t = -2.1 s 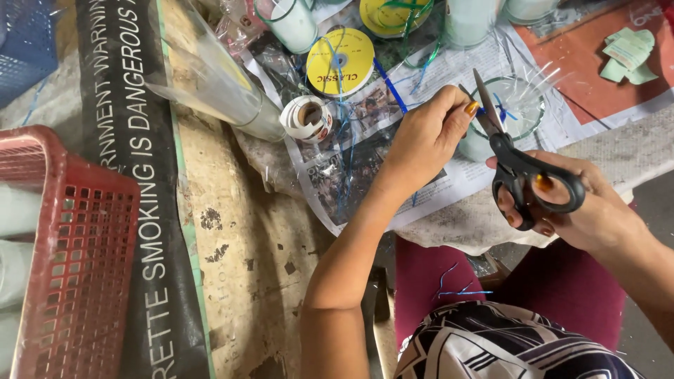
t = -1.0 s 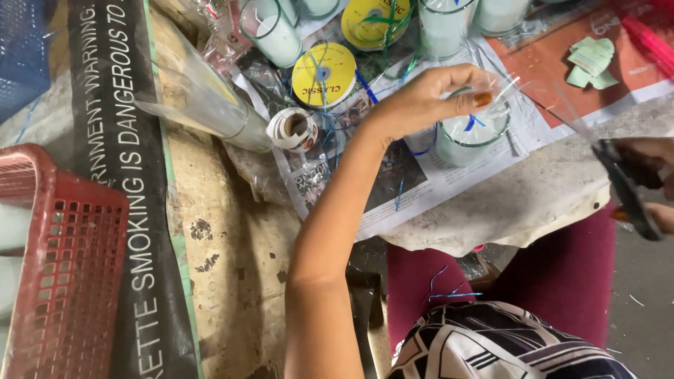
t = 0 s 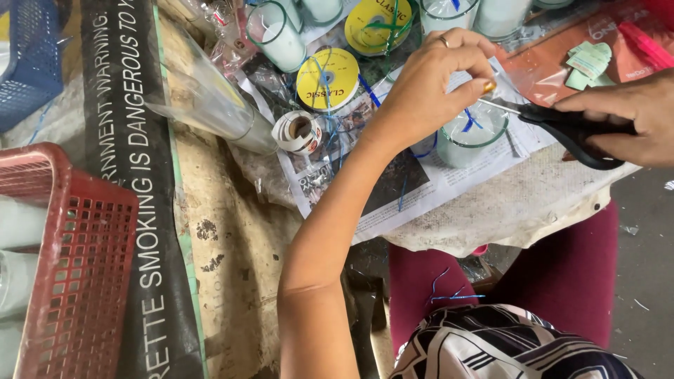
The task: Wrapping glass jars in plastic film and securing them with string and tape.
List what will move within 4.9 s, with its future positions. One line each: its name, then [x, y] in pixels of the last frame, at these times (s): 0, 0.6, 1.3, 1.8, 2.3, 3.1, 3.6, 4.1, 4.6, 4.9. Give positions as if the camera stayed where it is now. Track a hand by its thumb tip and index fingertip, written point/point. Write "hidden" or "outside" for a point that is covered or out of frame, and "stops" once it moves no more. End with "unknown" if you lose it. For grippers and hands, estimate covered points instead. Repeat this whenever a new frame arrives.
black scissors: [550, 120] [509, 170] [520, 176] stops
wrapped glass candle with blue ribbon: [470, 131] [468, 126] [461, 127] outside outside hidden hidden hidden hidden hidden
left hand: [483, 81]/[483, 91] [390, 145]/[375, 86] [426, 101]/[419, 68] [436, 116]/[435, 76] [444, 123]/[431, 85] [426, 117]/[410, 74] [419, 111]/[401, 78] [419, 102]/[411, 75] [518, 123]/[487, 113] [530, 129]/[486, 133]
right hand: [582, 143]/[546, 113] [515, 177]/[527, 160] [450, 163]/[445, 79] outside outside unknown

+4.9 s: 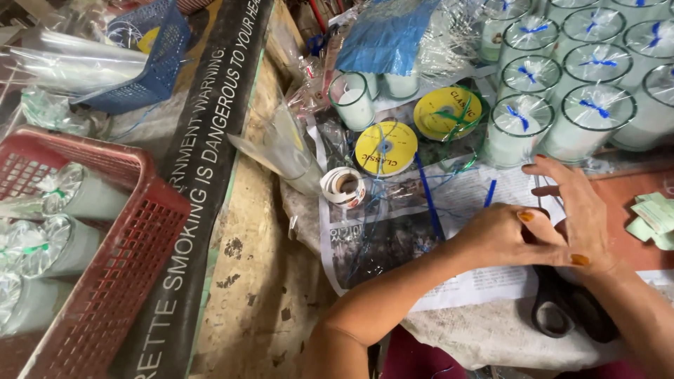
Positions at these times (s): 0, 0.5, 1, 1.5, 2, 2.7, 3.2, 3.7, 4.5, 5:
black scissors: [563, 300] [563, 300] [563, 300] [563, 300] [563, 300] [563, 300] [535, 280] [591, 244] [645, 252] [645, 252]
left hand: [568, 258]/[523, 244] [563, 259]/[536, 259] [569, 259]/[540, 234] [566, 251]/[556, 220] [564, 231]/[556, 222] [511, 186]/[528, 184] [490, 226]/[499, 220] [408, 277]/[417, 268] [405, 179]/[413, 167] [338, 218]/[346, 203]
right hand: [531, 209]/[531, 169] [514, 215]/[515, 177] [528, 197]/[520, 170] [519, 192]/[492, 176] [523, 195]/[508, 170] [606, 149]/[588, 137] [531, 255]/[547, 243] [586, 240]/[594, 227] [510, 196]/[504, 188] [529, 196]/[517, 188]

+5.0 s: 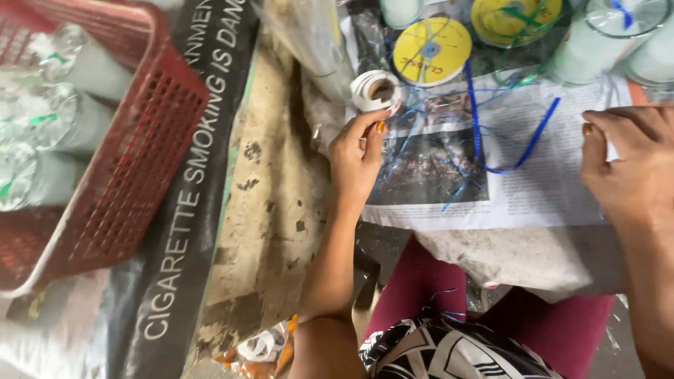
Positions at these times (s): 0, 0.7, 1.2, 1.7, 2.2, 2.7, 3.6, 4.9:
unwrapped glass candle: [401, 11] [401, 11] [401, 11] outside [606, 161] [595, 160] [581, 158] [613, 144]
left hand: [372, 130]/[384, 114] [345, 80]/[302, 57] [403, 23]/outside outside [580, 171]/[592, 178] [634, 144]/[602, 148] [673, 116]/[655, 124] [376, 205]/[378, 187]
right hand: [598, 124]/[586, 113] [596, 127]/[579, 122] [598, 124]/[584, 121] outside outside outside outside outside/[673, 194]

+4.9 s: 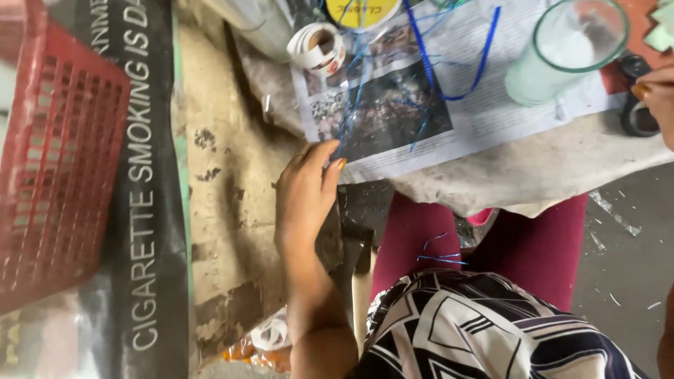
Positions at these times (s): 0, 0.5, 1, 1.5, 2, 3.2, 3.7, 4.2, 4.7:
black scissors: [638, 93] outside outside [633, 78] [603, 92] [598, 91] stops
unwrapped glass candle: [563, 53] [550, 50] [477, 96] [475, 87] [475, 87] [475, 87] [475, 87] [471, 82] [455, 88]
pink utility knife: outside outside outside outside outside [645, 69] [610, 80] [612, 72] [609, 79]
left hand: [338, 162]/[335, 143] [316, 165]/[318, 149] [334, 158]/[338, 145] [343, 156]/[346, 144] [355, 154]/[357, 141] [433, 131]/[434, 97] [429, 129]/[428, 96] [493, 120]/[437, 59] [444, 108]/[447, 55]
right hand: [629, 82]/[627, 88] [518, 82]/outside [464, 135]/[532, 48] [615, 98]/[628, 84] [581, 110]/[593, 98] [641, 82]/[638, 77] [612, 96]/[622, 92] stops

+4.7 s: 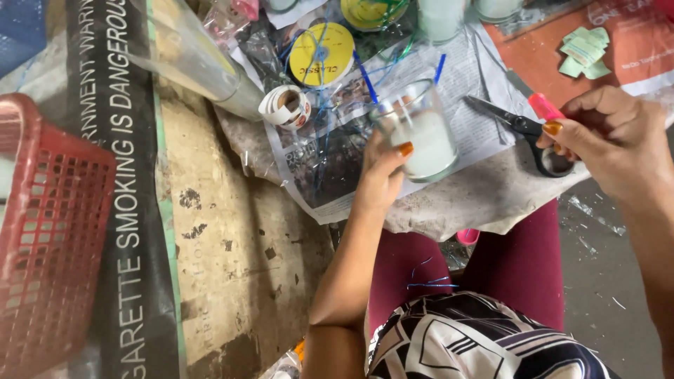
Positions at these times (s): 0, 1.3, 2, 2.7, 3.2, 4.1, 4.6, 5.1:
unwrapped glass candle: [417, 132] [428, 153] [433, 171] [470, 154] [474, 155] [478, 156] stops
pink utility knife: [548, 109] [478, 139] [574, 81] [543, 136] [535, 145] [554, 131] [551, 147] [562, 137]
left hand: [409, 151]/[405, 104] [401, 121]/[454, 131] [436, 184]/[433, 129] [469, 176]/[464, 121] [478, 177]/[468, 124] [486, 182]/[470, 125] stops
right hand: [557, 123]/[559, 117] [506, 124]/[498, 124] [587, 86]/[560, 73] [562, 126]/[538, 137] [583, 146]/[537, 145] [590, 128]/[549, 126] [586, 142]/[543, 141] [583, 133]/[552, 128]

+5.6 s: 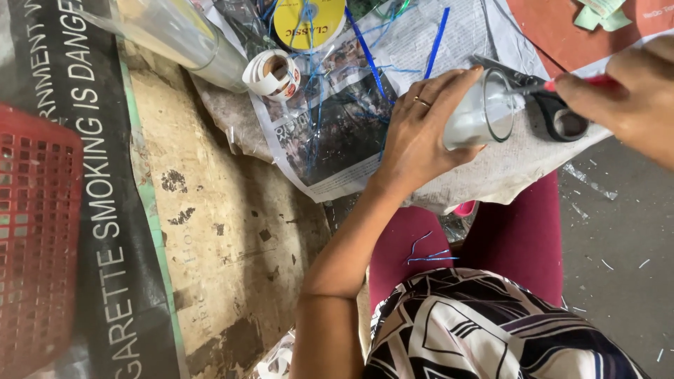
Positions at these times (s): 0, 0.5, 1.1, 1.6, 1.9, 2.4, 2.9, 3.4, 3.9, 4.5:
unwrapped glass candle: [480, 109] [481, 108] [484, 111] [484, 110] [485, 110] [484, 114] [487, 117] [487, 123] [481, 127] [483, 129]
pink utility knife: [577, 83] [584, 85] [580, 81] [582, 86] [578, 85] [571, 105] [557, 119] [548, 125] [545, 105] [545, 123]
left hand: [487, 143]/[475, 75] [488, 145]/[476, 74] [489, 148]/[480, 75] [489, 146]/[481, 77] [490, 146]/[482, 74] [486, 148]/[481, 82] [489, 145]/[485, 87] [484, 154]/[478, 97] [478, 164]/[471, 100] [482, 162]/[471, 105]
right hand: [598, 72]/[563, 73] [598, 81]/[568, 71] [608, 76]/[569, 69] [599, 79]/[572, 69] [600, 81]/[573, 70] [609, 110]/[555, 97] [605, 123]/[553, 106] [598, 121]/[544, 110] [576, 105]/[539, 106] [575, 146]/[533, 117]

